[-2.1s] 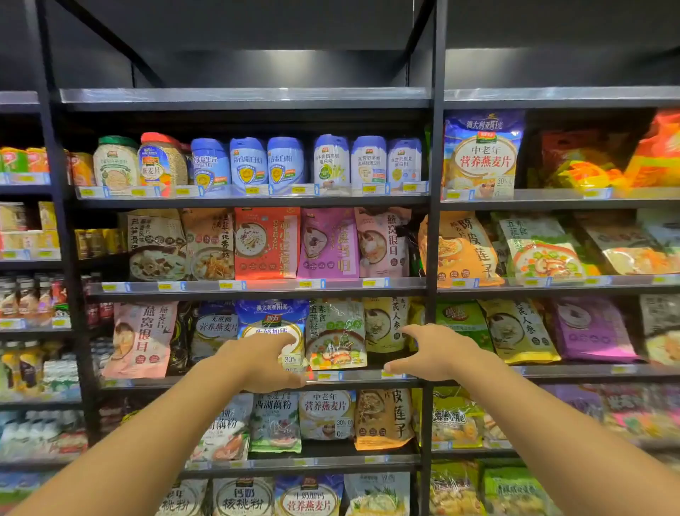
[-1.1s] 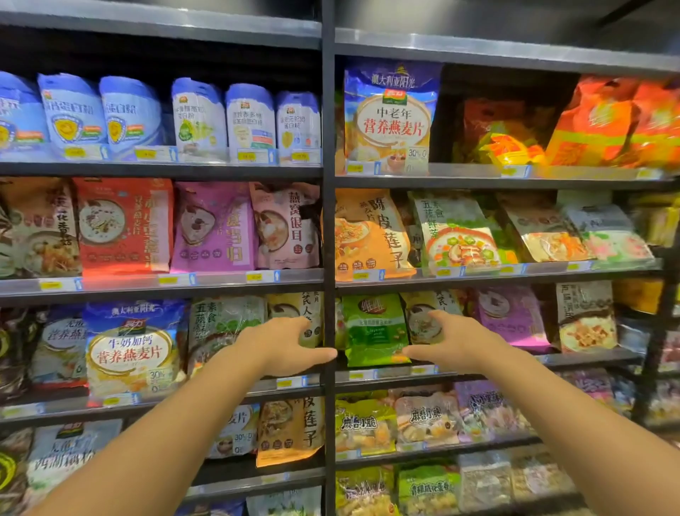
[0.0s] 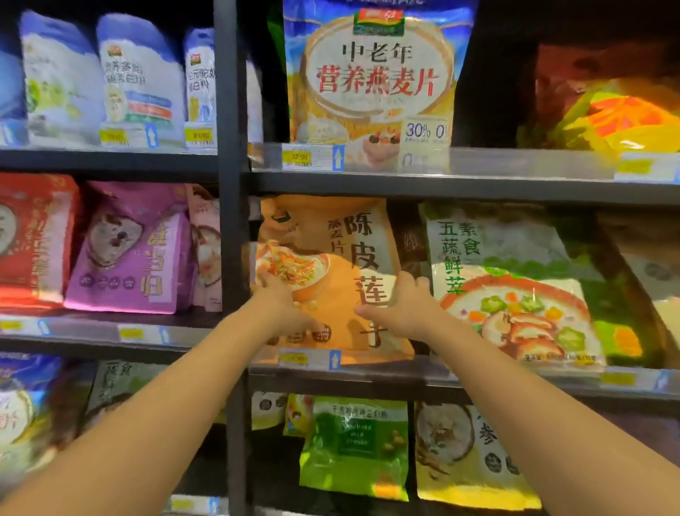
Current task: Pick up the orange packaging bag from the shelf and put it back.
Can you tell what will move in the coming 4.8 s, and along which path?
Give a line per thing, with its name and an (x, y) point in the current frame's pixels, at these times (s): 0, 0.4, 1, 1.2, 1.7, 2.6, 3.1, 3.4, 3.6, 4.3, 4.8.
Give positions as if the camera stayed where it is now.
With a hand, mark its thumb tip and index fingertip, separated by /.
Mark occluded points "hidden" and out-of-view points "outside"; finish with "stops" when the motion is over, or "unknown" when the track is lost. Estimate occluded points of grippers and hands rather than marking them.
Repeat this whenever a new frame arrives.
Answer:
orange oatmeal bag: (329, 279) (332, 280) (336, 282) (337, 278) (346, 274) (330, 349) (141, 476) (45, 511) outside outside outside
left hand: (324, 324)/(261, 263) (320, 321)/(262, 274) (333, 319)/(297, 299) (331, 310)/(296, 289) (336, 281)/(308, 272) (302, 374)/(283, 334) outside/(98, 443) outside outside outside outside
right hand: (355, 310)/(395, 280) (354, 318)/(401, 278) (360, 315)/(363, 300) (359, 303)/(364, 289) (377, 272)/(383, 277) (380, 374)/(392, 339) outside/(264, 499) outside outside outside outside

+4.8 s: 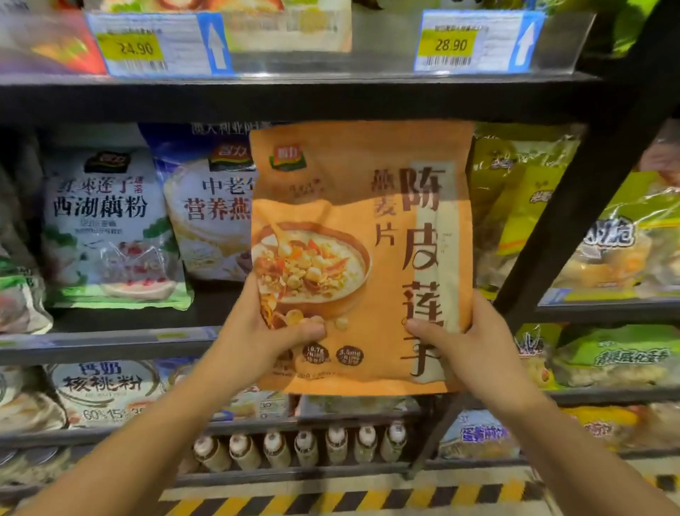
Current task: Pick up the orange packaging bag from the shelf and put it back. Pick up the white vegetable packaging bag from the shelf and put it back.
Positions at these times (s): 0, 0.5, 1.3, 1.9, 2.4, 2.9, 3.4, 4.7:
orange oatmeal bag: (362, 257) (382, 205) (382, 224) (390, 256) stops
left hand: (322, 330)/(293, 265) (356, 248)/(332, 249) (350, 277)/(324, 262) (253, 201)/(227, 116) unknown
right hand: (409, 321)/(435, 287) (417, 239)/(452, 224) (429, 268)/(487, 244) (390, 216)/(423, 141) unknown

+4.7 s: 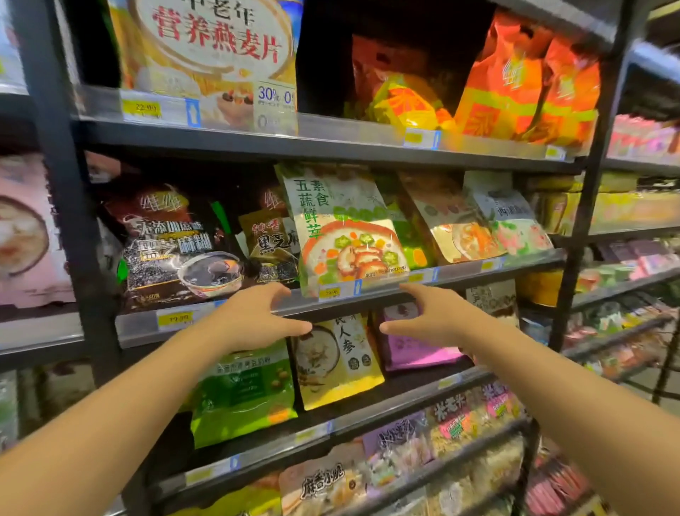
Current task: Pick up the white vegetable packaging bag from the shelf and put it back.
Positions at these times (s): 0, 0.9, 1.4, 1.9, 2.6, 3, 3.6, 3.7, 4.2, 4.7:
white and green vegetable oatmeal bag: (342, 229) (346, 225) (344, 228) (348, 220) (360, 224) (355, 233) (301, 279) (289, 283) (201, 475) hidden
left hand: (312, 320)/(292, 286) (343, 265)/(330, 259) (345, 266)/(340, 254) (346, 237)/(324, 243) (359, 242)/(337, 248) (349, 261)/(324, 263) (268, 332)/(255, 320) (253, 345)/(237, 329) outside unknown
right hand: (379, 327)/(396, 281) (373, 257)/(379, 245) (372, 254)/(377, 244) (373, 232)/(378, 241) (390, 233)/(387, 246) (388, 248)/(384, 257) (348, 315)/(341, 317) (335, 323)/(335, 326) outside/(290, 490) unknown

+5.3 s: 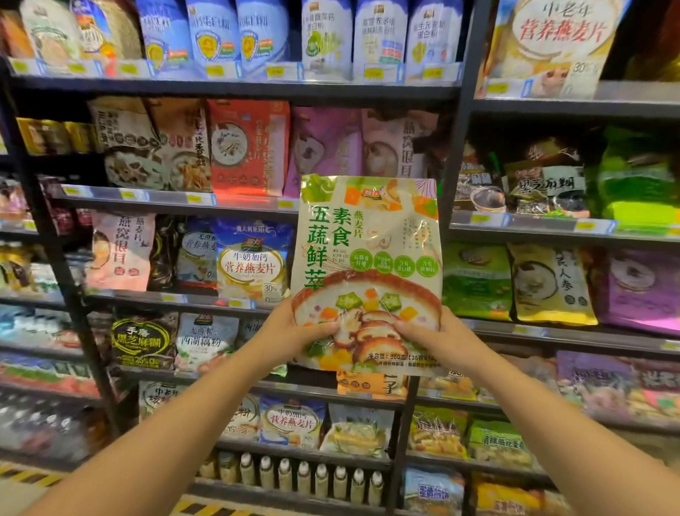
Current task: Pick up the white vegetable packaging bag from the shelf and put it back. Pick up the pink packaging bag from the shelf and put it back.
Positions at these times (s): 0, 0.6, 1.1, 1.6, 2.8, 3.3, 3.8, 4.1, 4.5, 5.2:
white and green vegetable oatmeal bag: (368, 275) (330, 263) (332, 246) (337, 249) (325, 261) (326, 266) (322, 273) stops
left hand: (337, 323)/(328, 297) (311, 300)/(304, 285) (306, 285)/(299, 267) (306, 292)/(299, 274) (303, 289)/(296, 281) (304, 289)/(296, 282) (286, 285)/(278, 285) (295, 271)/(294, 254) (301, 269)/(296, 247) (200, 305)/(198, 276)
right hand: (392, 321)/(403, 302) (346, 296)/(359, 285) (338, 285)/(358, 272) (337, 291)/(361, 278) (331, 293)/(349, 286) (330, 294)/(348, 288) (335, 284)/(366, 272) (335, 279)/(360, 261) (339, 274)/(358, 253) (253, 302)/(285, 265)

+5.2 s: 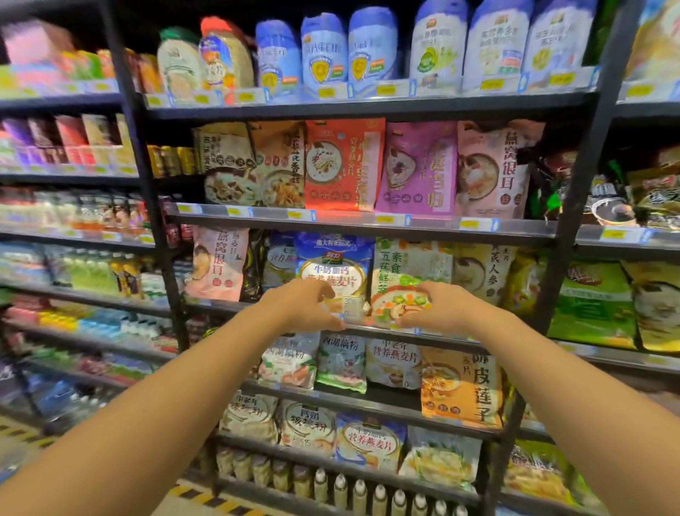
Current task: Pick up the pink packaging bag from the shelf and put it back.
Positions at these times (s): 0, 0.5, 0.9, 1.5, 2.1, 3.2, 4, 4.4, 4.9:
pink oatmeal bag: (217, 263) (217, 263) (217, 263) (217, 263) (217, 263) (221, 273) (217, 268) (204, 276) (224, 279)
left hand: (347, 322)/(334, 291) (248, 326)/(240, 296) (229, 312)/(216, 294) (163, 293)/(160, 281) (190, 275)/(189, 265) (212, 277)/(206, 268) (208, 273)/(210, 258) (189, 284)/(198, 272) (206, 291)/(217, 278)
right hand: (394, 320)/(412, 282) (287, 328)/(315, 286) (256, 313)/(280, 277) (198, 290)/(231, 277) (209, 265)/(230, 258) (219, 268)/(226, 270) (218, 263)/(222, 258) (202, 276)/(203, 270) (222, 280)/(224, 275)

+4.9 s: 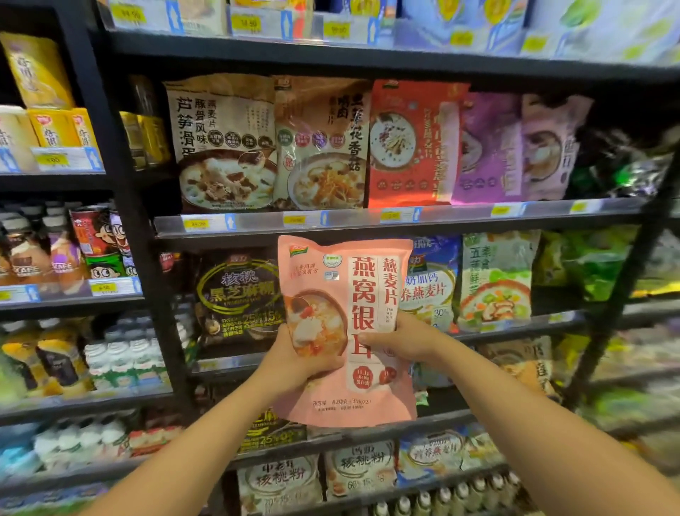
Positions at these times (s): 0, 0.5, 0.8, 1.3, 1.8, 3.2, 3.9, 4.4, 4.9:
pink oatmeal bag: (345, 331) (486, 309) (555, 301) (598, 228) (622, 174) (570, 155) (584, 152) (616, 145) (616, 145)
left hand: (342, 360)/(334, 332) (491, 341)/(467, 311) (552, 331)/(540, 312) (598, 244)/(579, 226) (633, 174)/(624, 167) (568, 171)/(549, 168) (580, 178)/(559, 166) (600, 183)/(558, 163) (665, 195)/(629, 170)
right hand: (361, 336)/(357, 326) (498, 316)/(497, 306) (572, 301)/(555, 287) (610, 228)/(602, 218) (631, 167)/(628, 165) (594, 157)/(600, 151) (596, 161)/(601, 150) (620, 180)/(616, 159) outside

